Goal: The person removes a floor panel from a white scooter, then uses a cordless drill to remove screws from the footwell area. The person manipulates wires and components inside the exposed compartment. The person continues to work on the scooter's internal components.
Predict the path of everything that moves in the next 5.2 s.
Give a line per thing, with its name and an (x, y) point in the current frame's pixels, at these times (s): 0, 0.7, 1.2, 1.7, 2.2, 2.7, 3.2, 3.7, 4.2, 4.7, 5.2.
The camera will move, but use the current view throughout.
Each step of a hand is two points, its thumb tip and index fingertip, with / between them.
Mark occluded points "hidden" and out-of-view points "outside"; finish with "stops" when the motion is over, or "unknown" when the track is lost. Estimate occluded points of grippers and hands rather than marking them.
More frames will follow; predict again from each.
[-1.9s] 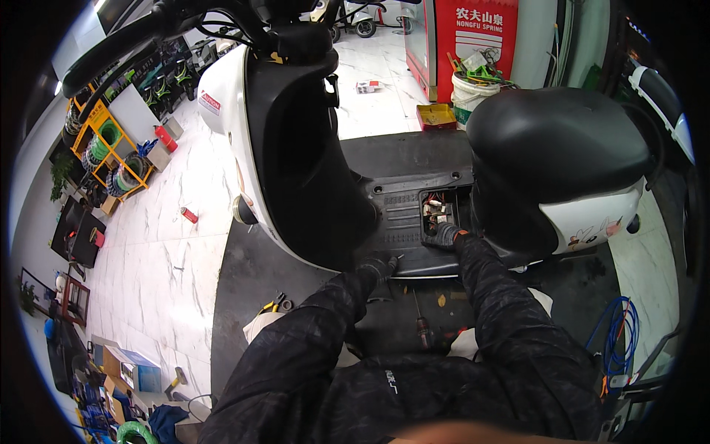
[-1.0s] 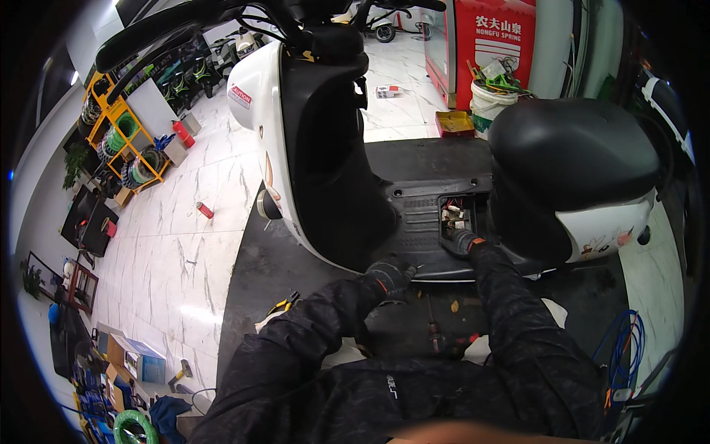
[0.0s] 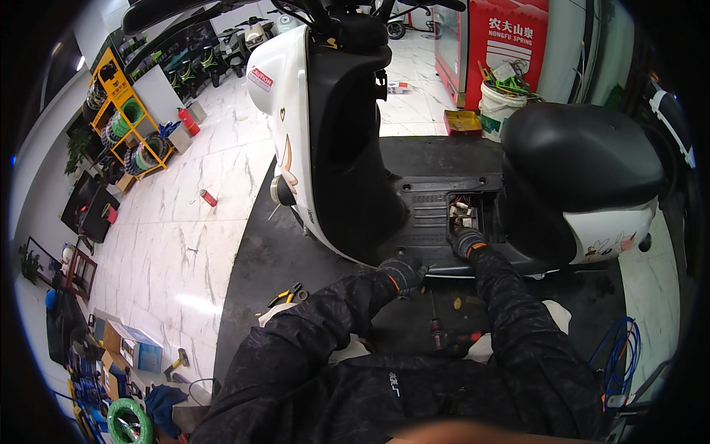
small green-handled screwdriver: hidden hidden hidden (430, 261) (406, 215) (408, 221) stops
left hand: (425, 269)/(417, 270) (424, 275)/(415, 276) (427, 281)/(418, 278) (428, 273)/(424, 266) (418, 234)/(417, 227) (459, 224)/(455, 231) (465, 236)/(463, 242) (461, 237)/(468, 243) (464, 239)/(470, 242) (463, 243)/(466, 247) (464, 248)/(459, 248)
right hand: (448, 236)/(457, 233) (450, 237)/(454, 233) (452, 237)/(455, 235) (459, 225)/(464, 223) (469, 233)/(470, 230) (472, 240)/(473, 235) (471, 245)/(472, 237) (467, 249)/(468, 234) (468, 253)/(469, 239) (466, 255)/(467, 238) (465, 257)/(467, 247)

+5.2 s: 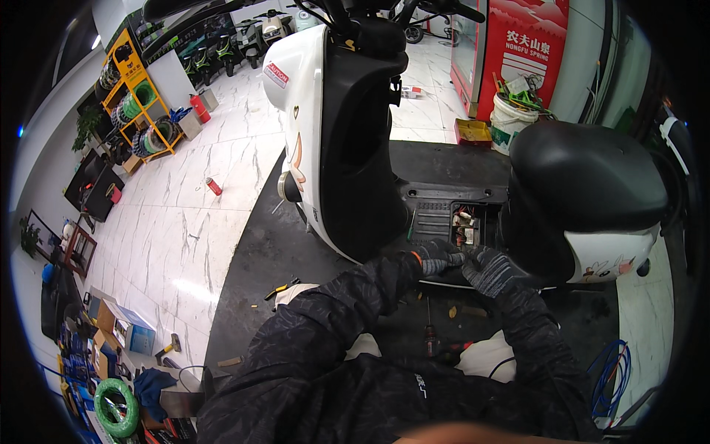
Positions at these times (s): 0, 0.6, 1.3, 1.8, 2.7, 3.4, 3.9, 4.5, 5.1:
left hand: (464, 258)/(459, 258) (467, 252)/(460, 256) (469, 255)/(471, 248) (464, 253)/(464, 251) (462, 247)/(468, 250) (463, 255)/(466, 251) (462, 253)/(465, 247) (467, 251)/(470, 249) (463, 252)/(457, 258)

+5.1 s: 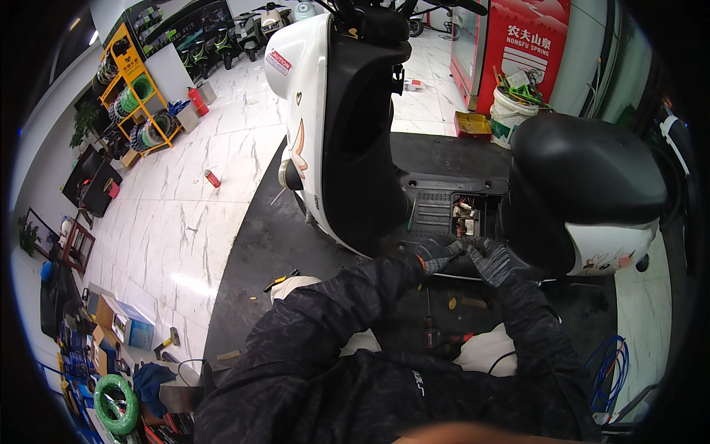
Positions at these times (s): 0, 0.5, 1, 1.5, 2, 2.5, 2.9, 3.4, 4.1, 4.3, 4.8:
left hand: (464, 242)/(457, 249) (463, 248)/(459, 255) (463, 248)/(461, 245) (460, 247)/(459, 245) (461, 245)/(460, 243) (463, 241)/(465, 245) (466, 242)/(468, 245) (464, 243)/(465, 249) (462, 248)/(461, 254) (463, 247)/(465, 254) (472, 244)/(476, 249)

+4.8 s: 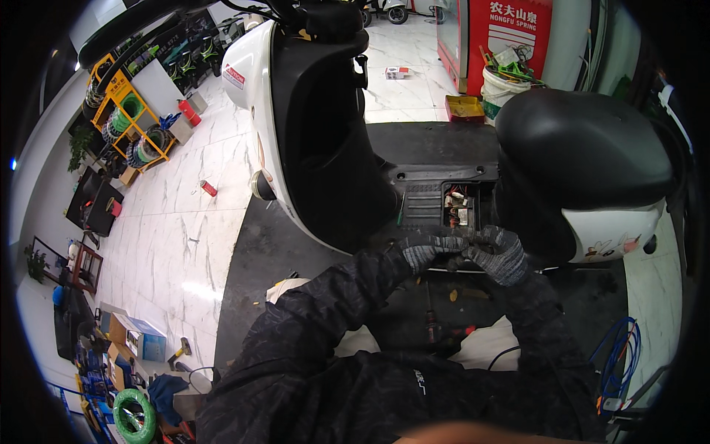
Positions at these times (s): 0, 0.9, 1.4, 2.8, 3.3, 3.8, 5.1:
left hand: (460, 239)/(466, 243) (451, 266)/(461, 268) (451, 254)/(464, 255) (447, 241)/(453, 233) (437, 250)/(443, 239) (439, 257)/(439, 257) (454, 257)/(454, 257)
right hand: (469, 252)/(467, 238) (457, 274)/(450, 266) (458, 261)/(451, 257) (460, 240)/(460, 231) (440, 244)/(445, 229) (441, 266)/(433, 250) (452, 266)/(449, 247)

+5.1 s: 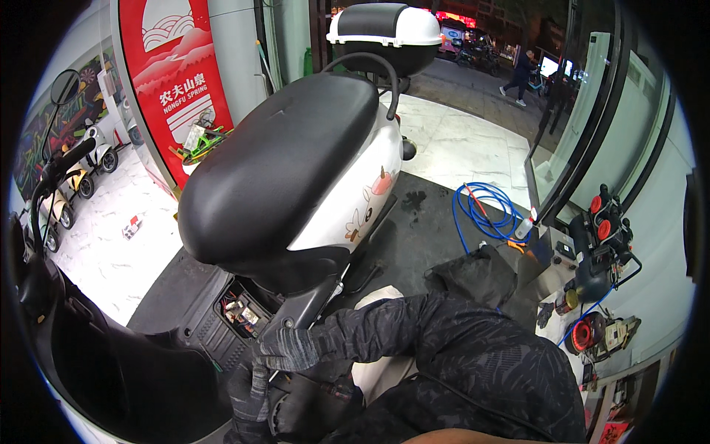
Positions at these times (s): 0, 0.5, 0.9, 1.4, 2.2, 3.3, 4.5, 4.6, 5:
left hand: (260, 366)/(263, 361) (261, 368)/(271, 366) (261, 370)/(271, 369) (266, 373)/(271, 375) (257, 362)/(264, 363) (260, 359)/(267, 363) (252, 350)/(264, 350) stops
right hand: (272, 366)/(254, 359) (263, 365)/(261, 355) (270, 363)/(252, 359) (277, 366)/(257, 364) (261, 355)/(250, 356) (269, 361)/(255, 355) (255, 353)/(254, 344) (258, 358)/(260, 352) (267, 357)/(273, 351)

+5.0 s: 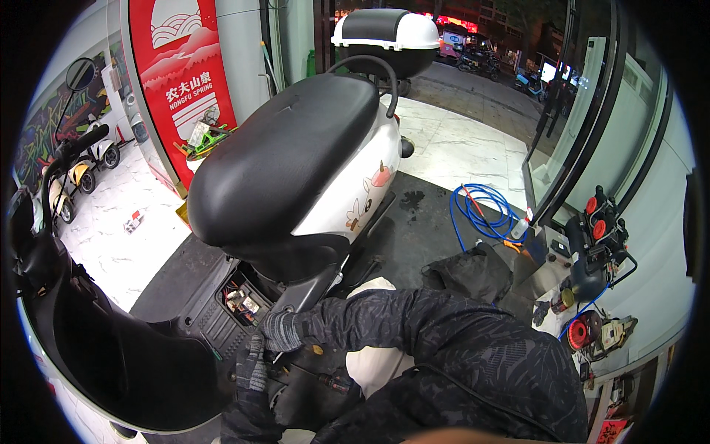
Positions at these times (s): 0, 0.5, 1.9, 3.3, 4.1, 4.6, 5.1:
left hand: (256, 337)/(266, 342) (257, 338)/(264, 344) (258, 340)/(264, 338) (254, 327)/(260, 328) (252, 325)/(257, 330) (256, 323)/(261, 330) (263, 324)/(266, 331)

